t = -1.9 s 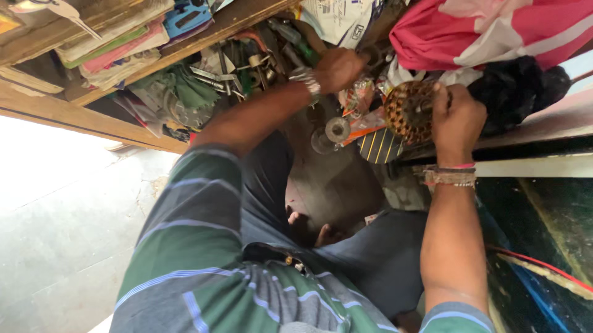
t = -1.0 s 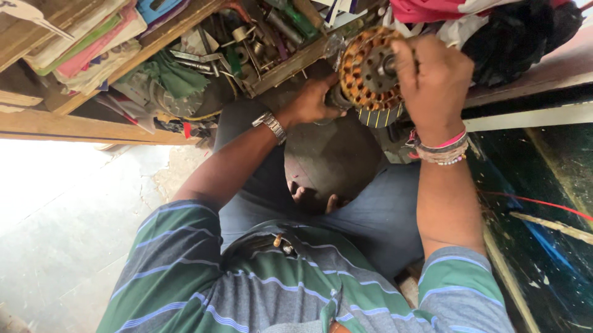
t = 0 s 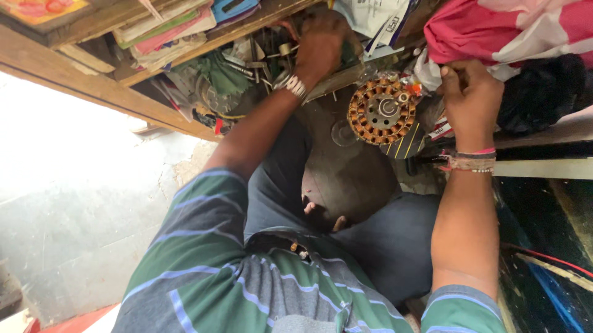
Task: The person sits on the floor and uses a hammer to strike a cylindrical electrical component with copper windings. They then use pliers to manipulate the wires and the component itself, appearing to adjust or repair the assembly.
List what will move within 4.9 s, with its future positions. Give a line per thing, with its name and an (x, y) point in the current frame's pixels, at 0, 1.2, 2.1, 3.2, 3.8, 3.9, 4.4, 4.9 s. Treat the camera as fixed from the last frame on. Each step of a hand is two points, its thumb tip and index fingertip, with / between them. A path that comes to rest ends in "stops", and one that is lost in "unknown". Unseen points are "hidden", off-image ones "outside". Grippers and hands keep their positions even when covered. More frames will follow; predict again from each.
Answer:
hammer with wooden handle: hidden hidden hidden (364, 154) (501, 172) (466, 165) outside (547, 179)
left hand: (334, 45)/(340, 25) (357, 62)/(362, 50) outside (349, 233)/(363, 218) (379, 147)/(384, 76) (379, 147)/(383, 78) (379, 146)/(381, 73) (375, 143)/(377, 73)
right hand: (448, 72)/(449, 70) (430, 83)/(433, 81) (434, 87)/(438, 83) (341, 153)/(345, 128) (481, 152)/(502, 125) (448, 149)/(470, 128) outside (527, 160)/(576, 115)

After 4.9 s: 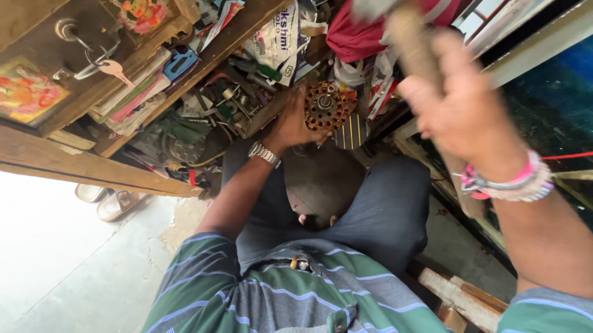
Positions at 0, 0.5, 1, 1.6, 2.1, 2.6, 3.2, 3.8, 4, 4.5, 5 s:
hammer with wooden handle: (432, 93) (413, 109) (412, 128) (409, 117) (401, 125) (401, 128) (398, 124) (429, 102) (387, 142) (381, 141) (391, 141)
right hand: (410, 85)/(426, 44) (388, 106)/(402, 65) (381, 117)/(390, 90) (385, 118)/(399, 79) (375, 122)/(388, 80) (375, 123)/(385, 90) (381, 122)/(399, 84) (404, 113)/(436, 76) (367, 134)/(377, 102) (360, 130)/(369, 94) (372, 131)/(379, 94)

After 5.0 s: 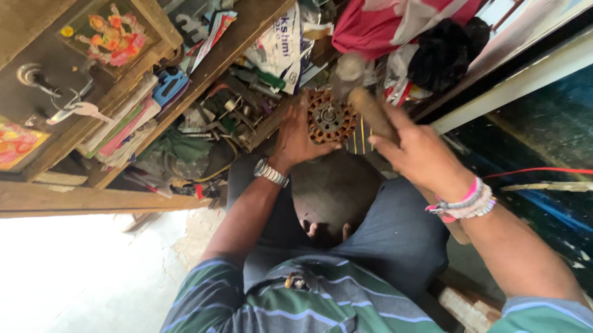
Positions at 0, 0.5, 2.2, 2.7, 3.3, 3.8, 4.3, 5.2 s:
round stator with copper windings: (331, 117) (328, 119) (327, 120) (334, 123) (283, 121) hidden hidden hidden
hammer with wooden handle: (397, 146) (387, 148) (341, 202) (334, 200) stops
wide dark metal sleeve: hidden hidden hidden hidden (323, 129) (328, 125) (329, 126) (297, 103)
left hand: (338, 145)/(303, 85) (340, 140)/(306, 80) (313, 32)/outside (349, 155)/(338, 97) (281, 95)/(295, 106) (295, 144)/(297, 150) (275, 183)/(275, 187) (315, 119)/(290, 81)
right hand: (375, 138)/(382, 96) (367, 138)/(374, 95) (331, 211)/(321, 202) (382, 93)/(381, 93) (375, 106)/(375, 103) (335, 140)/(338, 94) (331, 142)/(332, 95) (308, 105)/(316, 69)

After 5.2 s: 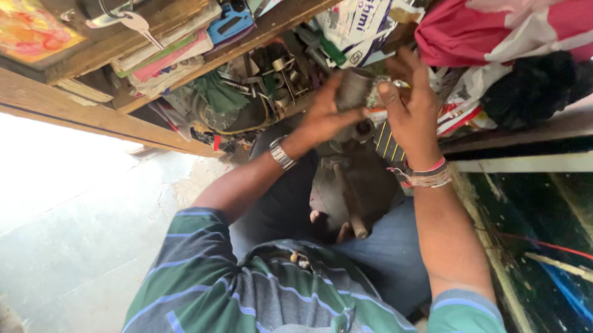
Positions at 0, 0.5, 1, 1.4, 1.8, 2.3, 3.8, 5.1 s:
narrow metal pipe with faceted end: hidden hidden hidden hidden (417, 98) (475, 88) (384, 82) (373, 117)
left hand: (371, 112)/(358, 64) (282, 37)/(264, 24) (315, 75)/(313, 70) (332, 65)/(334, 57) (347, 120)/(350, 126) (307, 121)/(305, 117) (403, 26)/outside (295, 26)/(290, 38)
right hand: (371, 96)/(392, 61) (349, 128)/(355, 114) (379, 116)/(382, 105) (377, 105)/(383, 90) (406, 93)/(412, 83) (445, 90)/(441, 95) (372, 97)/(376, 77) (344, 194)/(351, 180)

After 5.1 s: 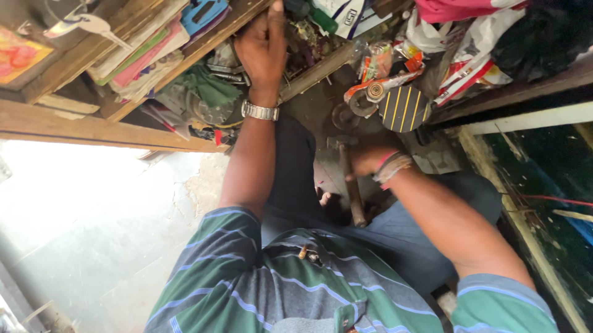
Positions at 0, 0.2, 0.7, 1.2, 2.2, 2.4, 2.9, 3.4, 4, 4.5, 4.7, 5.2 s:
white printed plastic packet: (343, 13) (343, 13) (343, 13) (343, 13) (343, 13) (343, 13) (343, 13) (343, 13) (343, 13) (347, 5) stops
left hand: (275, 7)/(272, 21) (279, 20)/(277, 27) (293, 66)/(306, 55) (304, 62)/(307, 46) (249, 35)/(246, 31) (252, 38)/(250, 34) (276, 37)/(268, 23) (289, 74)/(293, 73) (334, 46)/(337, 36) (325, 20)/(332, 10) (323, 23)/(328, 12) (319, 43)/(324, 28)
right hand: (352, 177)/(359, 162) (341, 174)/(346, 153) (337, 188)/(338, 178) (339, 187)/(338, 181) (337, 187)/(340, 182) stops

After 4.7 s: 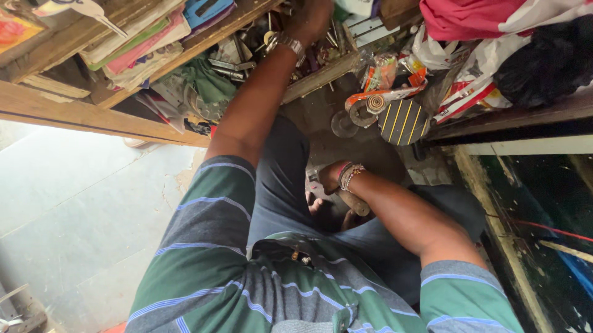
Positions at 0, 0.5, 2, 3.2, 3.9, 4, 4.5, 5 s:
hammer with wooden handle: (340, 191) (340, 192) (338, 195) (458, 164) (479, 170) (472, 167) (507, 148) (504, 140)
thin metal punch: hidden hidden (338, 14) (384, 73) hidden hidden hidden hidden
left hand: (327, 26)/(333, 15) (322, 46)/(327, 31) (332, 32)/(326, 21) (392, 63)/(400, 53) (392, 88)/(399, 81) (393, 89)/(397, 82) (389, 95)/(395, 90) (385, 92)/(391, 87)
right hand: (331, 191)/(335, 188) (329, 193)/(335, 189) (323, 194)/(330, 191) (427, 166)/(447, 138) (452, 147)/(471, 122) (448, 149)/(466, 121) (477, 137)/(516, 94) (468, 133)/(513, 85)

